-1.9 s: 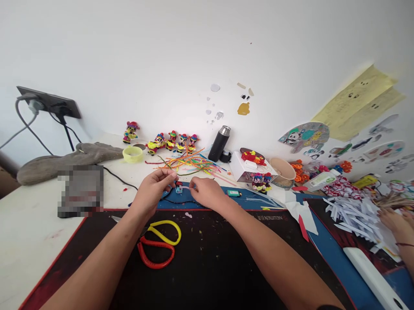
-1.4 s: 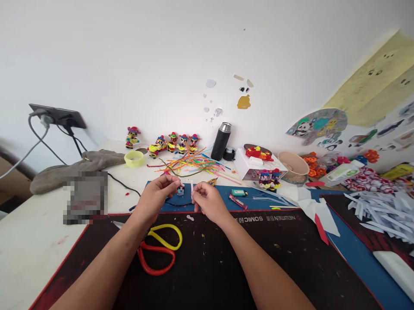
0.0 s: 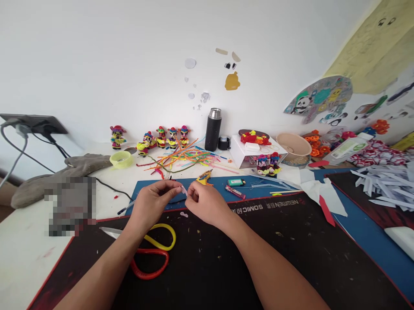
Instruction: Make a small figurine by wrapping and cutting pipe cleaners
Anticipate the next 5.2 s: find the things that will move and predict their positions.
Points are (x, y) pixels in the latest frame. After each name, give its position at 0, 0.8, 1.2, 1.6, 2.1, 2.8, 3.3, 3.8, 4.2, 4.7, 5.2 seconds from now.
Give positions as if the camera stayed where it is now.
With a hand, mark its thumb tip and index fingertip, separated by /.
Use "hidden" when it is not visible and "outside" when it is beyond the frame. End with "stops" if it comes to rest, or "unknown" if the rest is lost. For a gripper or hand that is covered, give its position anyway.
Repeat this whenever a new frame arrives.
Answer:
right hand: (189, 200)/(190, 199) (188, 202)/(189, 200) (186, 195)/(187, 196) (181, 191)/(183, 194) (185, 189)/(187, 196) (184, 194)/(185, 199) (185, 193)/(185, 198) (189, 186)/(190, 191) (189, 186)/(190, 190) (188, 187)/(188, 192) (186, 189)/(186, 193)

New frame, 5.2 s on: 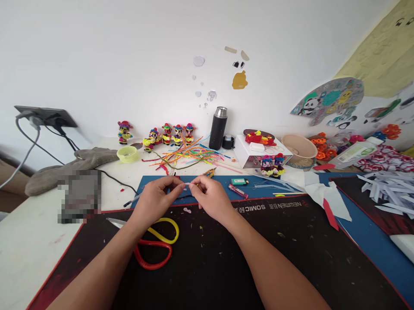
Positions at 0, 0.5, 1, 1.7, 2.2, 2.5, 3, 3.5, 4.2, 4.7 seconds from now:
left hand: (186, 184)/(182, 190) (182, 180)/(180, 181) (182, 182)/(179, 184) (185, 183)/(181, 186) (188, 187)/(184, 189) (188, 186)/(183, 190) (187, 188)/(182, 192) (188, 187)/(182, 188) (188, 183)/(184, 184) (188, 188)/(181, 191)

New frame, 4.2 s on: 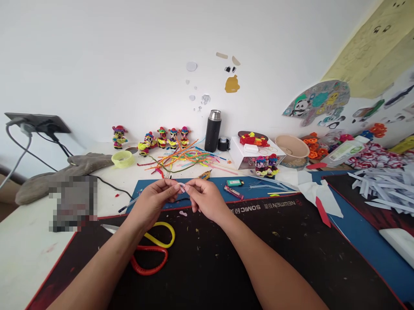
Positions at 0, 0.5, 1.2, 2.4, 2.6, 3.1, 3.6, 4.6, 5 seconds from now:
left hand: (183, 186)/(179, 187) (183, 191)/(177, 194) (184, 185)/(178, 190) (182, 192)/(176, 199) (181, 188)/(176, 195) (181, 187)/(177, 194) (181, 186)/(175, 192) (183, 186)/(185, 194) (183, 186)/(184, 195)

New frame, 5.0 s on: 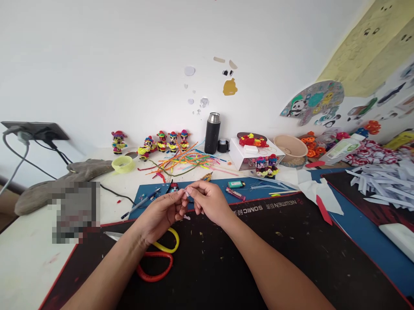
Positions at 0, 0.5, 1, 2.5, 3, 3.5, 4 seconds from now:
left hand: (186, 190)/(187, 199) (188, 194)/(183, 201) (186, 192)/(179, 202) (183, 193)/(178, 203) (185, 197)/(182, 204) (185, 198)/(182, 206) (189, 196)/(188, 203)
right hand: (186, 188)/(185, 193) (187, 191)/(184, 195) (185, 191)/(185, 197) (184, 199)/(180, 198) (185, 197)/(186, 197) (188, 196)/(186, 197) (189, 192)/(191, 197)

